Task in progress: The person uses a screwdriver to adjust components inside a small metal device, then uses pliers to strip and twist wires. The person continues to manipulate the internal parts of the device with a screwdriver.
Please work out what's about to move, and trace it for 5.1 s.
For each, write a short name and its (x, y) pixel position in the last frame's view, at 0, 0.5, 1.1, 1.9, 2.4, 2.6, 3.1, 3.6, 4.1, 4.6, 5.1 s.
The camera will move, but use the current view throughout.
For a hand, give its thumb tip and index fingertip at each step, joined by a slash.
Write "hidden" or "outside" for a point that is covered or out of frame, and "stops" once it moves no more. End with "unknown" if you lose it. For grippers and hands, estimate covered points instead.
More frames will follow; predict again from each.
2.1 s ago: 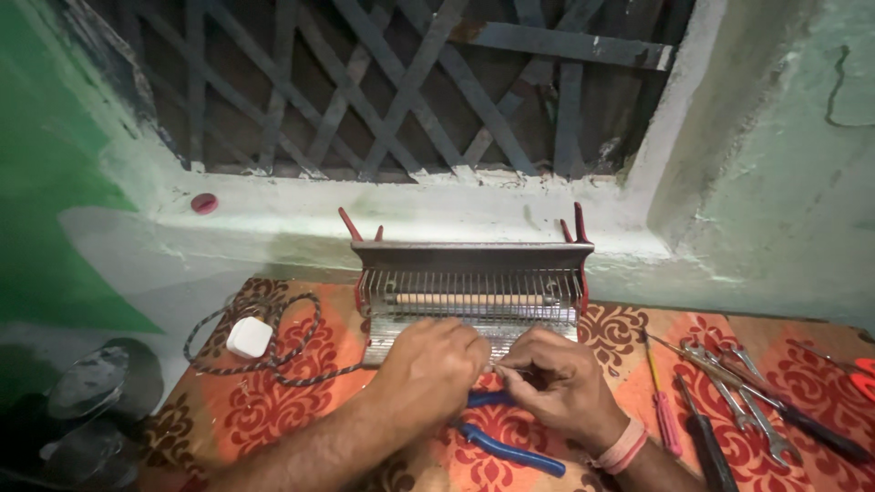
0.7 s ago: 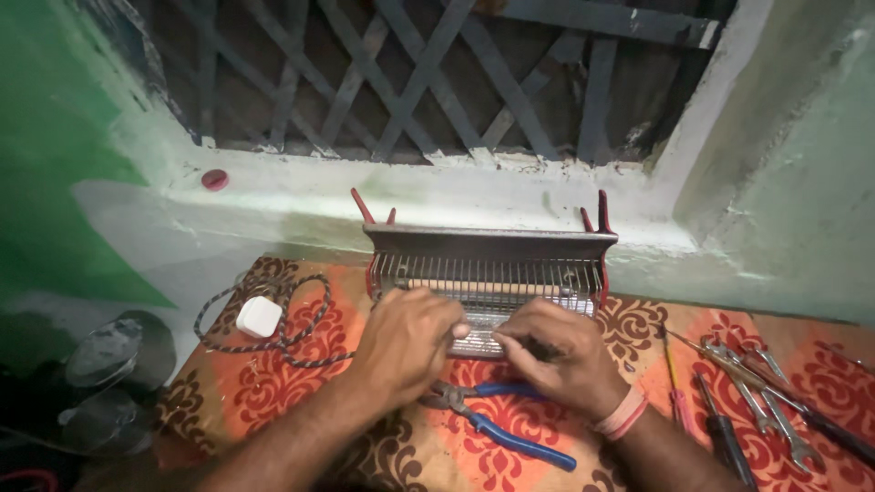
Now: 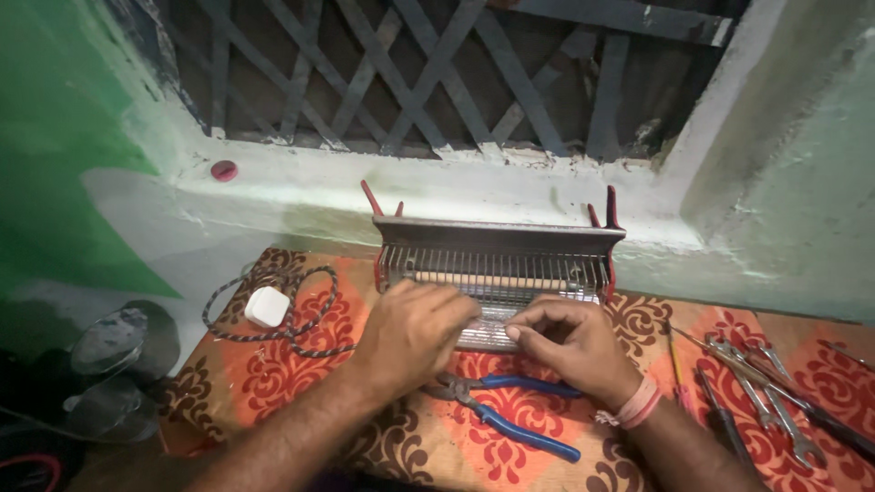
thin wire piece: (492, 323) (487, 324) (488, 327) (483, 324) (479, 326) (477, 326) (479, 330) (484, 335) (486, 339) (480, 352) (480, 348)
left hand: (461, 322)/(468, 314) (463, 318)/(453, 326) (467, 318)/(458, 320) (446, 323)/(449, 307) (450, 310)/(443, 311) (444, 306)/(439, 317) (447, 331)/(439, 327) (426, 332)/(433, 295) (398, 342)/(403, 302) (448, 360)/(456, 347) (444, 343)/(445, 340)
right hand: (514, 333)/(509, 332) (511, 334)/(512, 329) (512, 333)/(507, 330) (515, 331)/(512, 328) (512, 333)/(508, 333) (510, 338)/(506, 334) (512, 338)/(507, 334) (517, 337)/(513, 339) (518, 342)/(513, 345) (507, 355)/(502, 357) (506, 351)/(502, 352)

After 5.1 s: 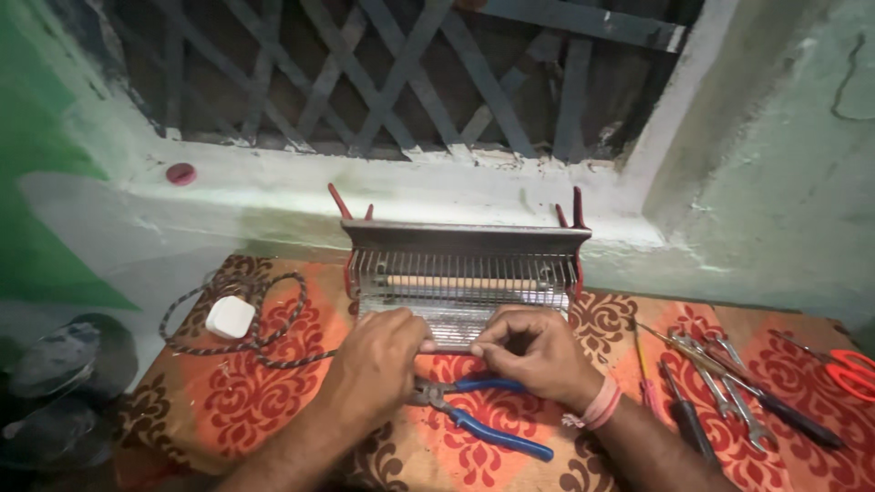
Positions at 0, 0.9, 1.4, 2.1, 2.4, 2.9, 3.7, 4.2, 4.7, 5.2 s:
thin wire piece: (455, 350) (460, 331) (457, 341) (466, 335) (471, 332) (468, 342) (464, 347) (462, 343) stops
left hand: (419, 346)/(420, 343) (419, 339)/(430, 327) (425, 332)/(420, 335) (440, 342)/(447, 316) (449, 336)/(445, 334) (445, 343)/(452, 333) (447, 342)/(439, 343) (439, 338)/(435, 335) (434, 325)/(426, 339) (427, 330)/(429, 327)

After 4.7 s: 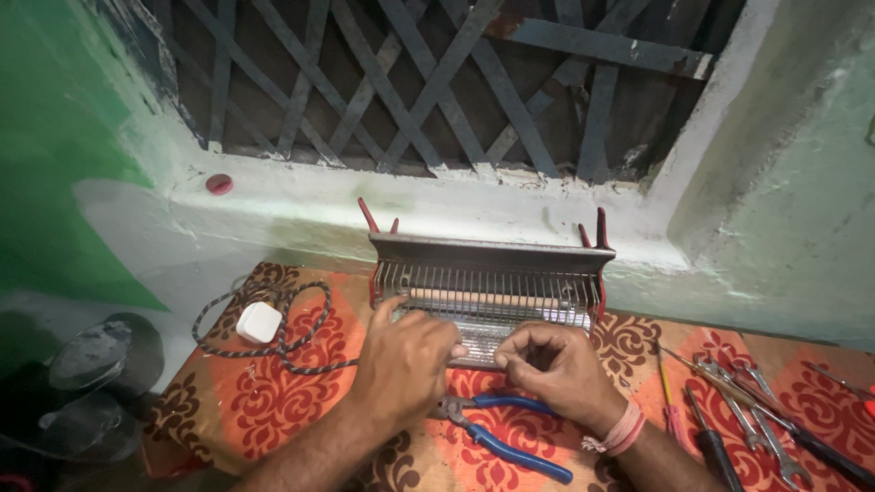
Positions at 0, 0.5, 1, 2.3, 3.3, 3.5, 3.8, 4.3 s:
left hand: (460, 337)/(451, 350) (452, 341)/(454, 338) (453, 350)/(454, 337) (436, 335)/(438, 347) (428, 341)/(432, 342) (434, 340)/(431, 342) (434, 337)/(431, 344) (444, 346)/(447, 338)

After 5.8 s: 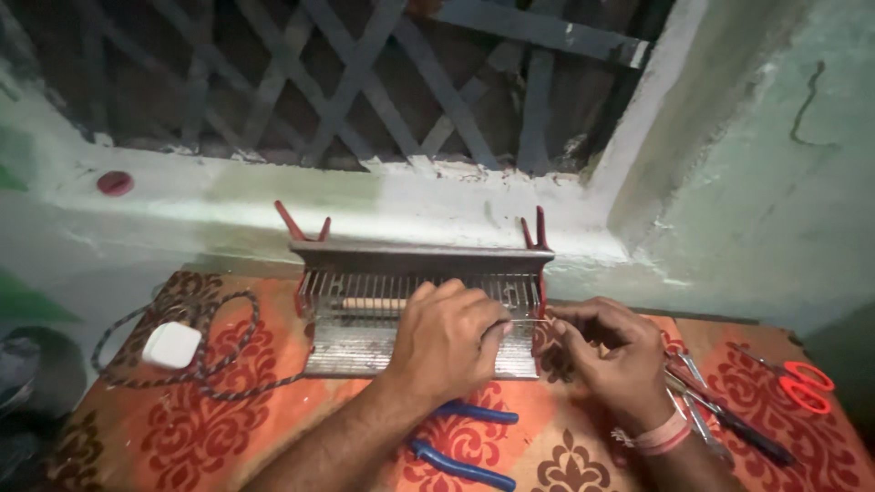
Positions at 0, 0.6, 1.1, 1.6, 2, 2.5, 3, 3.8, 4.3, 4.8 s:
thin wire piece: (528, 321) (527, 319) (529, 315) (536, 317) (520, 317) (489, 327) (466, 348) (463, 372) (445, 375) (430, 394)
left hand: (502, 328)/(499, 321) (504, 322)/(507, 317) (506, 335)/(507, 323) (514, 331)/(514, 321) (499, 325)/(500, 318) (467, 335)/(463, 327) (455, 359)/(450, 348) (428, 358)/(429, 357) (415, 391)/(415, 383) (400, 410)/(399, 397)
right hand: (558, 327)/(554, 313) (553, 330)/(553, 318) (579, 335)/(553, 322) (561, 329)/(551, 324) (545, 334)/(534, 331) (515, 345)/(499, 327) (483, 355)/(476, 356) (507, 377)/(489, 352) (449, 394)/(443, 372) (435, 402)/(429, 395)

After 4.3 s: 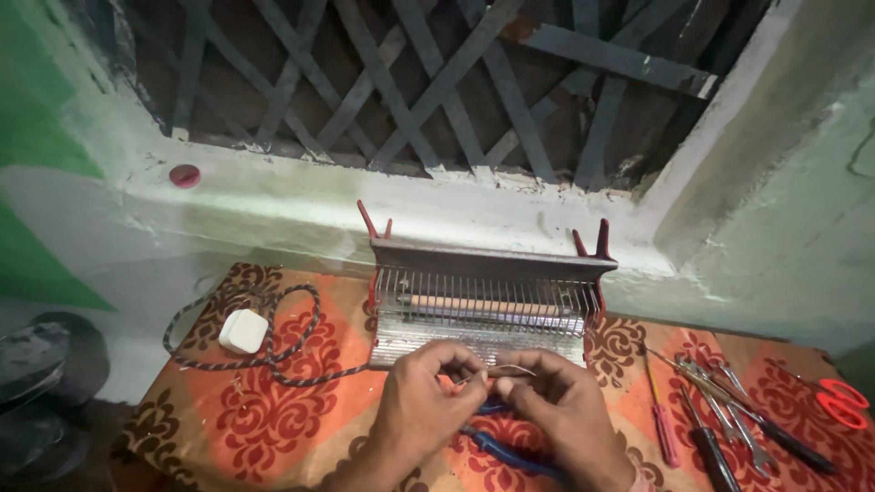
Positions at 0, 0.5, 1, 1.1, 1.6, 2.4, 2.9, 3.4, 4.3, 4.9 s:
blue-handled pliers: (483, 437) (483, 437) (483, 437) (483, 437) (485, 427) (466, 387) (406, 312) (404, 303) (404, 317) (403, 317)
thin wire piece: (506, 366) (496, 382) (459, 375) (420, 375) (393, 375) (334, 354) (302, 310) (303, 282) (359, 272) (371, 289)
left hand: (479, 379)/(478, 372) (472, 394)/(469, 383) (431, 384)/(428, 380) (406, 381)/(405, 376) (385, 384)/(380, 374) (341, 352)/(336, 343) (304, 313)/(301, 306) (306, 279)/(300, 275) (350, 288)/(345, 280) (359, 303)/(354, 294)
right hand: (508, 384)/(500, 364) (497, 391)/(489, 385) (504, 399)/(497, 381) (515, 428)/(506, 395) (519, 475)/(512, 396) (482, 421)/(465, 386) (409, 360)/(394, 336) (413, 341)/(396, 342) (411, 345)/(405, 362) (412, 348)/(403, 363)

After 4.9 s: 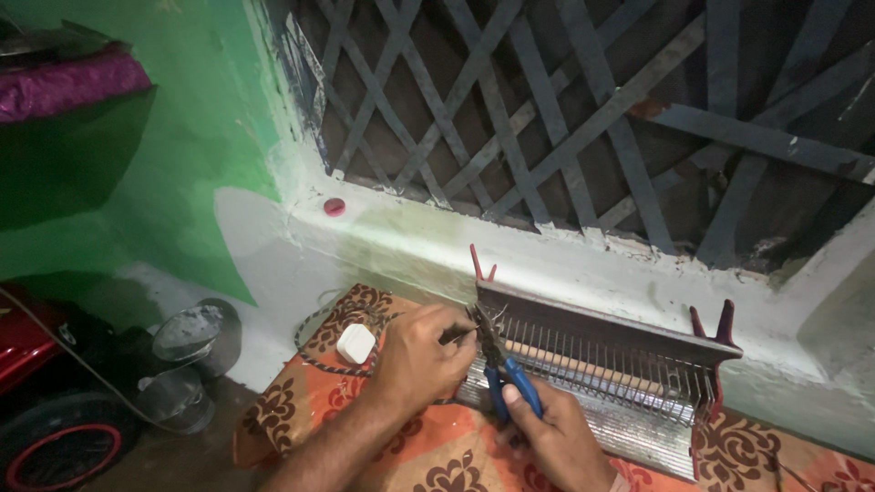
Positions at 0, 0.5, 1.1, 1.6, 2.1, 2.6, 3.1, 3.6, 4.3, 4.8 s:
left hand: (470, 334)/(467, 326) (472, 335)/(467, 327) (469, 338)/(472, 322) (471, 332)/(460, 308) (471, 332)/(457, 306) (467, 334)/(452, 311) (466, 336)/(450, 313) (465, 338)/(450, 316) stops
right hand: (507, 389)/(494, 403) (503, 391)/(506, 401) (505, 390)/(504, 390) (505, 389)/(511, 406) (505, 389)/(511, 405) (504, 393)/(511, 402) (503, 393)/(507, 394) (502, 394)/(506, 387) stops

